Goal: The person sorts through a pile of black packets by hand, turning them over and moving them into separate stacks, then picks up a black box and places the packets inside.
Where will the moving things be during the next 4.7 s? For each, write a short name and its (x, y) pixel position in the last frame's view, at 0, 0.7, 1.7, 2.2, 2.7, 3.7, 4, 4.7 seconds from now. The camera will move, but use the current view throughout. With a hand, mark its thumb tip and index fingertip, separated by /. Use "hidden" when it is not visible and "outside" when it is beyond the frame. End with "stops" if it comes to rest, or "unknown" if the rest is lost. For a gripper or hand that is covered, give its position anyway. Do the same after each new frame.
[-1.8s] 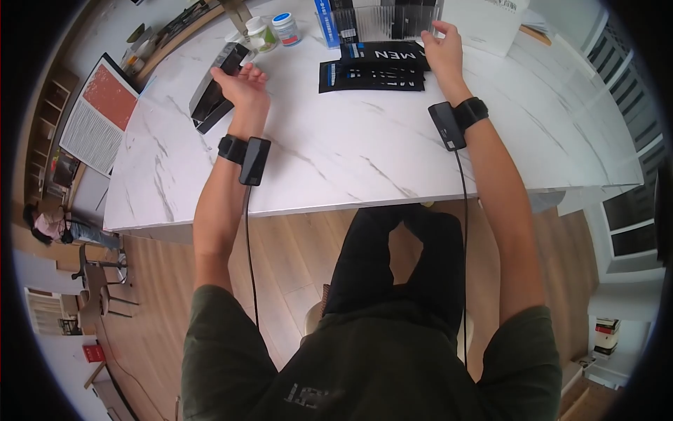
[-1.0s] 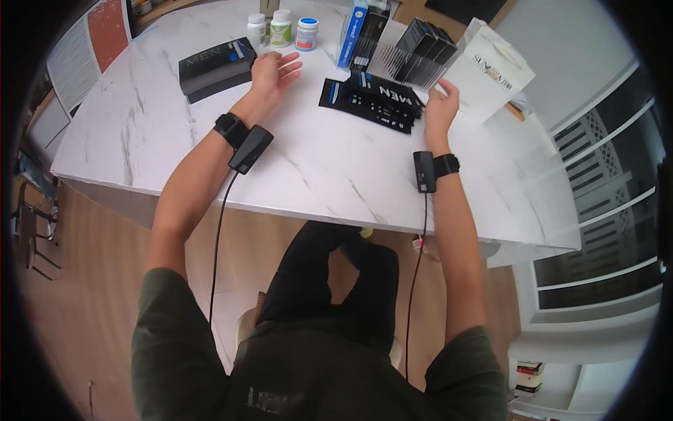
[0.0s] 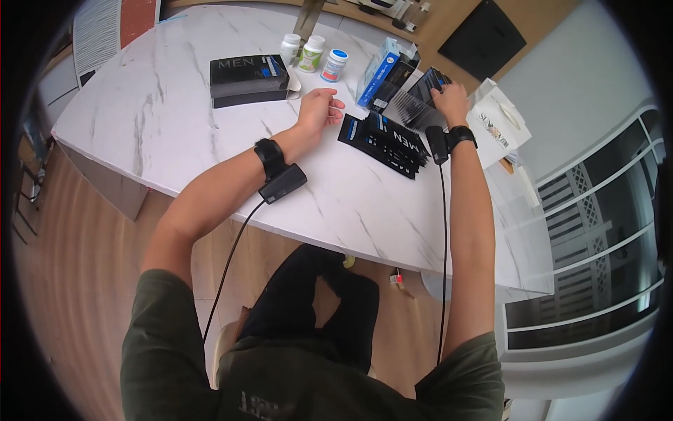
black MEN box: (424, 94) (417, 83) (374, 117) (375, 117) (381, 121) (356, 80) (355, 77) (288, 42)
bunch of black packets: hidden hidden hidden hidden hidden (449, 159) (452, 161) (426, 144)
left hand: (331, 98)/(335, 92) (378, 124)/(383, 123) (372, 111)/(363, 132) (373, 114)/(360, 136) (380, 120)/(368, 143) (355, 79)/(347, 102) (348, 73)/(343, 102) (274, 47)/(297, 67)
right hand: (434, 90)/(440, 89) (447, 114)/(442, 111) (403, 130)/(404, 125) (410, 132)/(407, 133) (402, 137)/(407, 131) (428, 130)/(402, 117) (417, 132)/(406, 120) (420, 136)/(438, 130)

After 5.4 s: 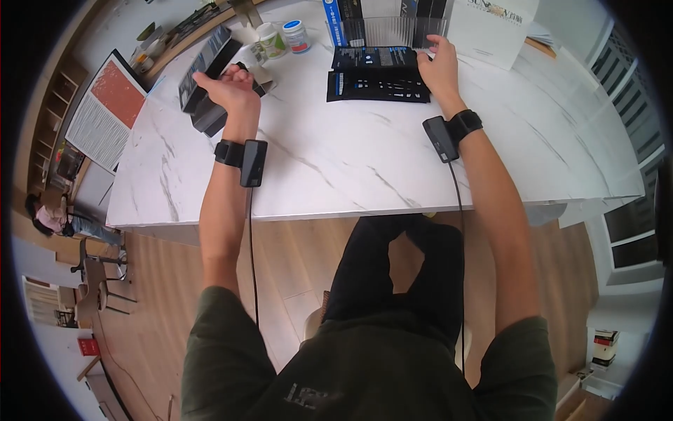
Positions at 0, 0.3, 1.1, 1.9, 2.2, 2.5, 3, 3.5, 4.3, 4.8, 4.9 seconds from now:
black MEN box: (207, 67) (222, 90) stops
black MEN box: (424, 19) (424, 19) (412, 4) outside (321, 41) (317, 40) (313, 37) (313, 35) (312, 37) (296, 34) (293, 33)
left hand: (198, 76)/(237, 69) (286, 52)/(314, 63) (300, 57)/(324, 63) (305, 52)/(337, 49) (309, 53)/(324, 50) (302, 52)/(316, 48) (311, 56)/(316, 53) (300, 53)/(302, 46) (296, 51)/(302, 55) (283, 46)/(293, 55) (279, 46)/(290, 54)
right hand: (421, 51)/(430, 38) (434, 49)/(441, 39) outside outside (370, 55)/(371, 73) (374, 57)/(369, 61) (363, 69)/(363, 57) (357, 76)/(350, 71) (359, 78)/(352, 69) (371, 72)/(360, 64) (373, 72)/(360, 63)

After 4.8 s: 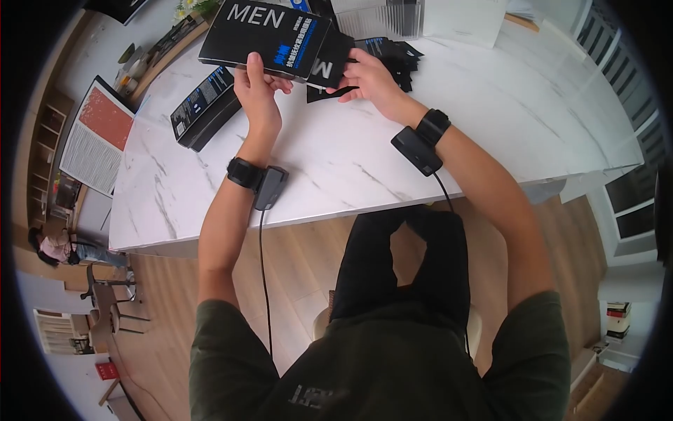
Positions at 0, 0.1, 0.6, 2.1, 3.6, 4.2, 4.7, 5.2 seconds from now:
black MEN box: (265, 40) (263, 40) (240, 36) (233, 53) (237, 51) (252, 47) (302, 39) (237, 39)
bunch of black packets: (332, 60) (334, 60) (332, 59) (367, 25) (359, 42) (360, 53) stops
left hand: (252, 54)/(265, 61) (249, 55)/(262, 61) (235, 56)/(243, 56) (208, 74)/(230, 60) (209, 70)/(233, 61) (217, 65)/(247, 56) (277, 56)/(300, 62) (222, 61)/(246, 60)
right hand: (345, 68)/(334, 61) (348, 67)/(334, 60) (350, 63)/(331, 60) (395, 22)/(391, 22) (395, 30)/(391, 27) (420, 39)/(402, 21) (339, 62)/(337, 64) (373, 28)/(372, 34)

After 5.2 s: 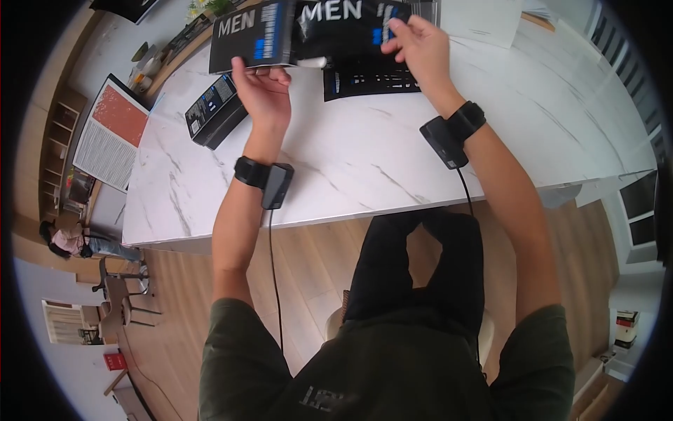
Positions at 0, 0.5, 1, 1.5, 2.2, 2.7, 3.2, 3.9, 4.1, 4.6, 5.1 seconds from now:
black MEN box: (251, 37) (240, 40) (216, 48) (206, 90) (197, 104) stops
black MEN box: (417, 4) (417, 4) (417, 4) (417, 4) (417, 4) (417, 4) outside outside (314, 41) (302, 47) (307, 54)
single black MEN packet: (350, 27) (377, 22) (386, 41) (386, 41) (386, 41) (386, 41) (386, 41) (386, 41) hidden hidden hidden
left hand: (237, 60)/(261, 58) (217, 66)/(232, 52) (192, 82)/(218, 60) (206, 75)/(229, 52) (275, 66)/(306, 64) (294, 65)/(324, 71) (291, 62)/(322, 69) (328, 71)/(347, 64) (330, 75)/(348, 70) (304, 66)/(330, 81) (294, 65)/(322, 87)
right hand: (390, 26)/(389, 32) (411, 30)/(413, 25) (440, 41)/(443, 19) (438, 37)/(440, 21) (444, 33)/(447, 18) outside outside outside (368, 30)/(368, 37) (358, 62)/(351, 43) (359, 76)/(360, 46)

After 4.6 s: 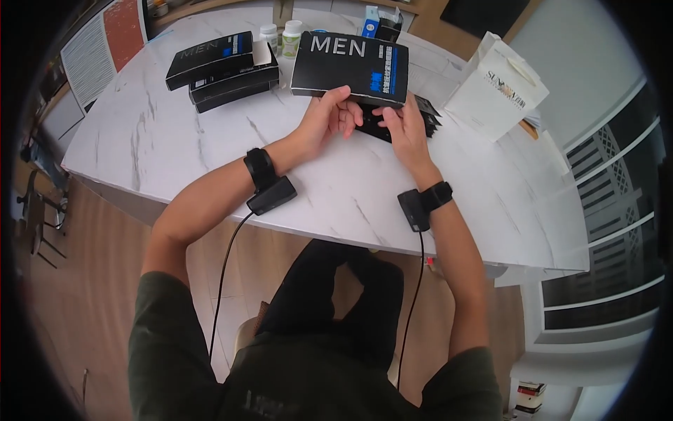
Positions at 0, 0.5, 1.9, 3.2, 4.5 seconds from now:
black MEN box: (350, 67) (352, 76) (385, 112) (387, 117) (384, 112)

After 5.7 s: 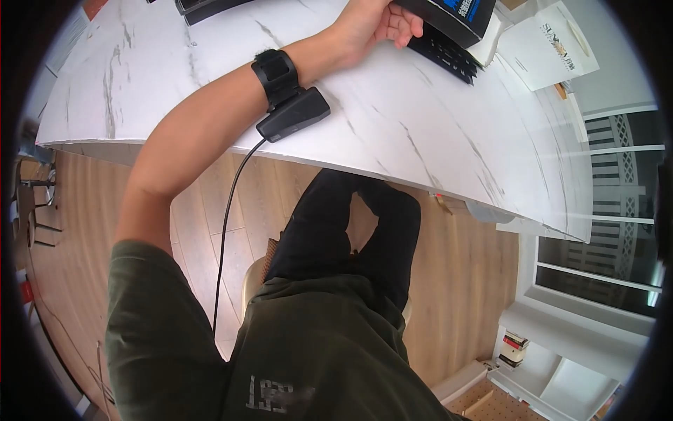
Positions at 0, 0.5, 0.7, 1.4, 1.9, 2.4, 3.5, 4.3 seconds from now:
black MEN box: (450, 15) (451, 15) (453, 14) (446, 6) outside outside outside outside
left hand: outside/(415, 17) outside/(416, 17) outside/(416, 17) outside/(417, 16) outside/(422, 21) outside/(428, 21) outside outside

